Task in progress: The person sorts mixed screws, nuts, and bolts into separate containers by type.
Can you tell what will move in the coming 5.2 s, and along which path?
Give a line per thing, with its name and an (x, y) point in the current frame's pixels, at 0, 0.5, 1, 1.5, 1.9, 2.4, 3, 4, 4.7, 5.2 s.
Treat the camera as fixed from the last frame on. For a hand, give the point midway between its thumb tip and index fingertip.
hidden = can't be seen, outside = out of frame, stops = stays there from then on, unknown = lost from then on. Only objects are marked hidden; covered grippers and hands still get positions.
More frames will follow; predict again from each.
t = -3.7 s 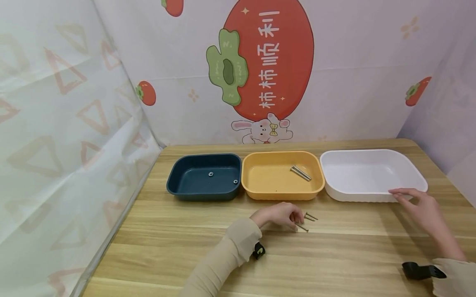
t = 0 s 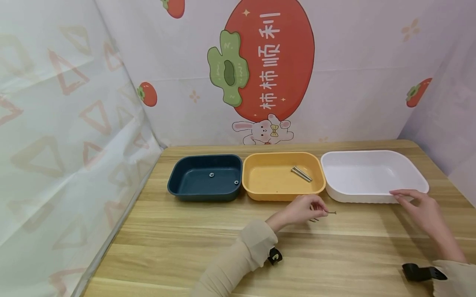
thin metal screw: (331, 213) (338, 201) (340, 191) (341, 188) (345, 185) (348, 183) (347, 188) stops
left hand: (329, 215) (337, 204) (339, 194) (341, 190) (344, 188) (347, 186) (347, 188) (336, 208) (319, 220) (312, 222)

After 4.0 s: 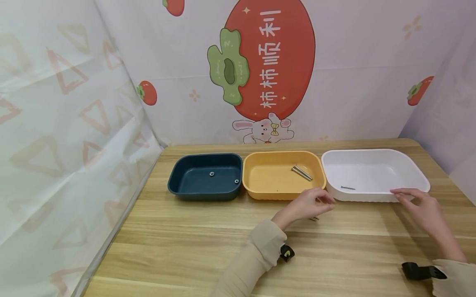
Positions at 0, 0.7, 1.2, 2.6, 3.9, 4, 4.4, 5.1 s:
thin metal screw: (312, 219) (312, 219) (312, 219) (310, 218) (311, 220) (311, 220) (314, 219) (326, 218)
left hand: (336, 207) (320, 220) (313, 221) (310, 221) (311, 221) (312, 221) (315, 221) (326, 219)

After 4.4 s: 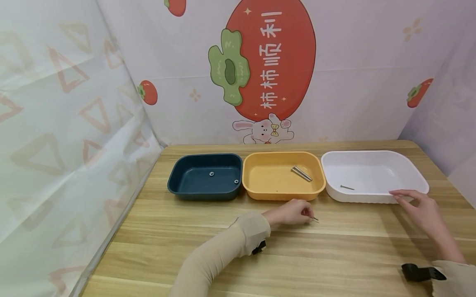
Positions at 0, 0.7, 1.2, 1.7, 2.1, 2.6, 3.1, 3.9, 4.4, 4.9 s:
thin metal screw: (313, 219) (325, 219) (337, 215) (342, 204) (344, 195) (343, 191) (340, 187) hidden hidden (338, 187)
left hand: (314, 221) (325, 220) (336, 216) (342, 206) (342, 197) (346, 191) (346, 188) (347, 187) (343, 192) (340, 205)

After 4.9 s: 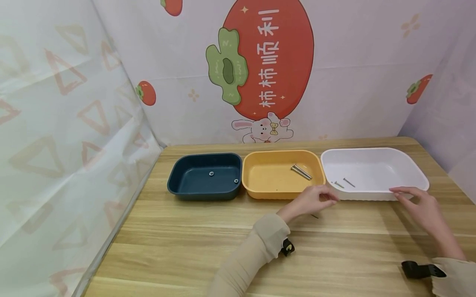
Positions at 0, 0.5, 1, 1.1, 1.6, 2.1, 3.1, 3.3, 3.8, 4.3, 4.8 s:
left hand: (339, 203) (332, 213) (322, 216) (320, 216) (314, 217) (313, 218) (315, 221) (315, 222) (317, 222) (320, 218) (325, 214)

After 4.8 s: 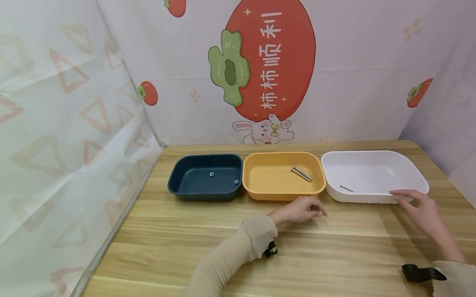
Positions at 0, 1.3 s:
thin metal screw: (322, 215) (341, 199)
left hand: (325, 216) (342, 201)

